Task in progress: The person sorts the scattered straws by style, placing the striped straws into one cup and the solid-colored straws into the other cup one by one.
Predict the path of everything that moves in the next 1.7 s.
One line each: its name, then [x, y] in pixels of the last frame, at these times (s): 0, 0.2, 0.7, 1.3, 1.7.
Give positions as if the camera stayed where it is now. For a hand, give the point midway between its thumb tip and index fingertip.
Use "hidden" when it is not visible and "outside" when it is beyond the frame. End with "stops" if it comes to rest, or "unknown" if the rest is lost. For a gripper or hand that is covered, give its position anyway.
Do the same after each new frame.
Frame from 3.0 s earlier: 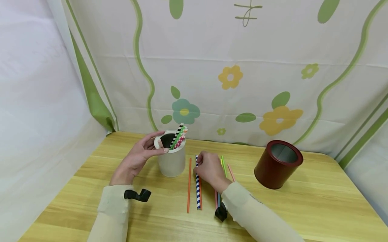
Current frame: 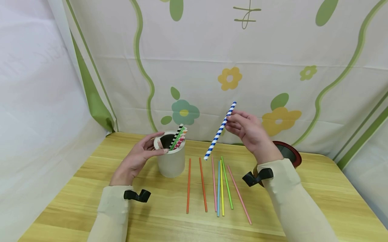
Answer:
blue and white striped straw: [221, 130] [219, 128] [203, 127] [185, 137] [183, 139]
right hand: [229, 116] [230, 114] [216, 118] [193, 131] [185, 137]

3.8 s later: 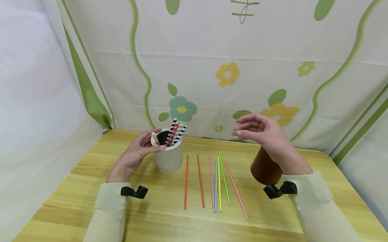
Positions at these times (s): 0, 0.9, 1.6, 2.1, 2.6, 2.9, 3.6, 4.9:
orange straw: [186, 182] [186, 182] [186, 182] [186, 182] [187, 181] [193, 181] [200, 180] [220, 153]
left hand: [160, 138] [160, 137] [142, 128] [186, 175] [188, 182] [191, 182] [201, 178] [218, 148]
right hand: [238, 128] [287, 150] stops

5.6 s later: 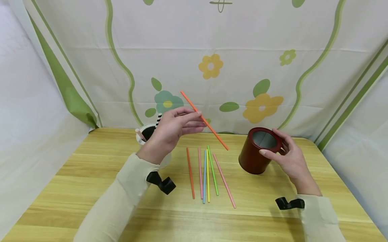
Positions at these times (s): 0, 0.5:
orange straw: [205, 121] [206, 113]

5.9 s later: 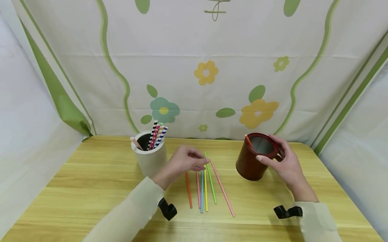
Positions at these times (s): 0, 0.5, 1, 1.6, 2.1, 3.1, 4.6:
orange straw: [189, 183] [189, 183] [188, 181] [194, 180] [195, 180] [193, 181] [208, 162]
left hand: [208, 162] [193, 167] [189, 172] [191, 172] [193, 171] [191, 170] [206, 150]

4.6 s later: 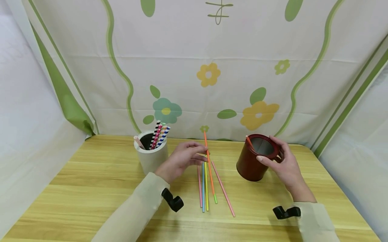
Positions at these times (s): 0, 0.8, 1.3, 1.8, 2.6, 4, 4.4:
orange straw: [209, 162] [218, 133] [228, 126] [236, 128] [246, 143] [249, 143] [250, 141]
left hand: [207, 150] [211, 124] [221, 119] [232, 121] [243, 141] [250, 146] [250, 145]

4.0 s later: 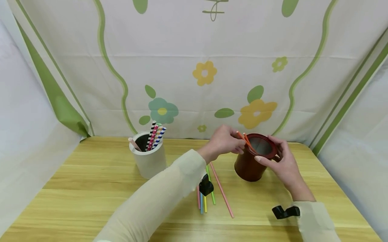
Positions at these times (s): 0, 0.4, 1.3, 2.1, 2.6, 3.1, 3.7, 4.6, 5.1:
pink straw: [198, 196] [198, 196] [198, 196] [198, 196] [195, 180] [193, 179] [192, 179] [192, 174] [203, 165]
left hand: [247, 145] [247, 145] [228, 150] [197, 163] [197, 165] [195, 166] [196, 166] [199, 157] [209, 148]

